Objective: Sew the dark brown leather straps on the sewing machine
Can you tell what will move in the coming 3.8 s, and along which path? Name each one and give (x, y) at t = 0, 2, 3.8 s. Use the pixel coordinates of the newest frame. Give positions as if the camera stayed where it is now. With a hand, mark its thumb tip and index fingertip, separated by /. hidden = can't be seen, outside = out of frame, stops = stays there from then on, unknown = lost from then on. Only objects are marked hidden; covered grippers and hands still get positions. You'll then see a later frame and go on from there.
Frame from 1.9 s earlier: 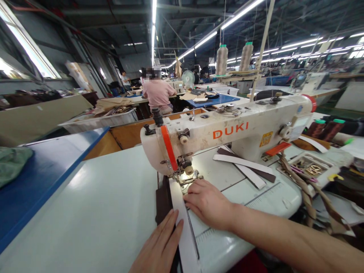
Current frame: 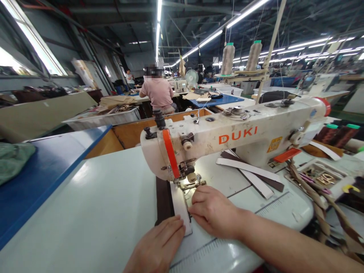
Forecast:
dark brown leather panel with attached strip: (169, 200) (132, 257) (142, 239)
left hand: (170, 242)/(185, 230) outside (131, 233)/(125, 213)
right hand: (192, 214)/(196, 220) outside/(156, 264) outside/(137, 254)

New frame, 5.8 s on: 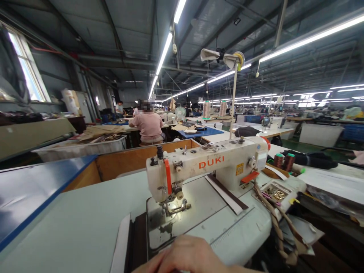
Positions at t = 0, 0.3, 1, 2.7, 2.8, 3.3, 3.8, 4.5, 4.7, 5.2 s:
dark brown leather panel with attached strip: (134, 246) (136, 271) (139, 259) (162, 245) (161, 255) (155, 248) (156, 244) (155, 245) (155, 247) (155, 250)
white-backed leather strap: hidden outside outside (163, 260) (162, 268) (163, 255) (167, 247) (168, 248) (168, 249) (168, 257)
right hand: outside outside/(151, 257) outside outside/(164, 261) outside/(162, 262) outside/(164, 272) outside outside stops

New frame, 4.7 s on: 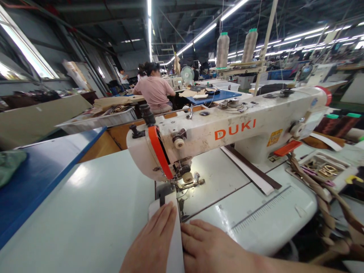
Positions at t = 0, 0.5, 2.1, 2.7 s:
dark brown leather panel with attached strip: (163, 224) (164, 227) (162, 268) (167, 244)
white-backed leather strap: (175, 240) (175, 246) (177, 259) (177, 241)
left hand: (162, 236)/(178, 211) (162, 231)/(177, 211) (162, 231)/(180, 212) (166, 219)/(180, 204)
right hand: (175, 266)/(181, 257) (179, 272)/(180, 259) (183, 237)/(182, 241) (177, 228)/(186, 230)

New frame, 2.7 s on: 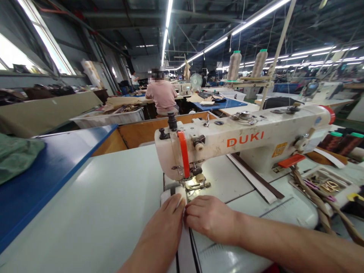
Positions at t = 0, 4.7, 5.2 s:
dark brown leather panel with attached strip: (175, 239) (176, 228) (176, 213)
white-backed leather strap: (184, 237) (189, 230) (187, 216)
right hand: (185, 224)/(192, 228) outside (205, 252)/(211, 253)

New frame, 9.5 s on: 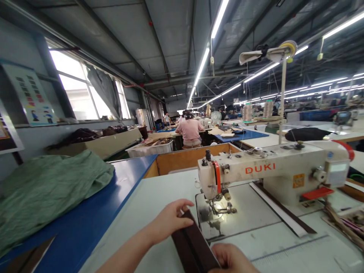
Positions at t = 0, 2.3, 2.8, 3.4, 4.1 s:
dark brown leather panel with attached strip: (193, 246) hidden (201, 235) (201, 231) (200, 235)
white-backed leather strap: (284, 209) (290, 269) (226, 264) (198, 265) (195, 245)
right hand: outside/(208, 271) outside (229, 258)/(228, 249) (207, 246)/(204, 233) (203, 264)/(201, 259)

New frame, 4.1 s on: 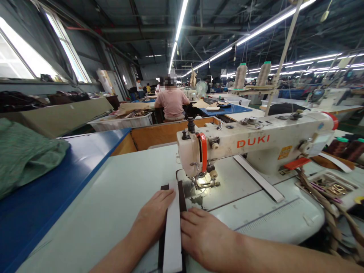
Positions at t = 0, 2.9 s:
dark brown leather panel with attached strip: (178, 216) (180, 225)
white-backed leather strap: (173, 226) (187, 232)
left hand: (168, 206)/(177, 196) (174, 226)/(189, 210)
right hand: (181, 246)/(180, 240) (188, 259)/(178, 249)

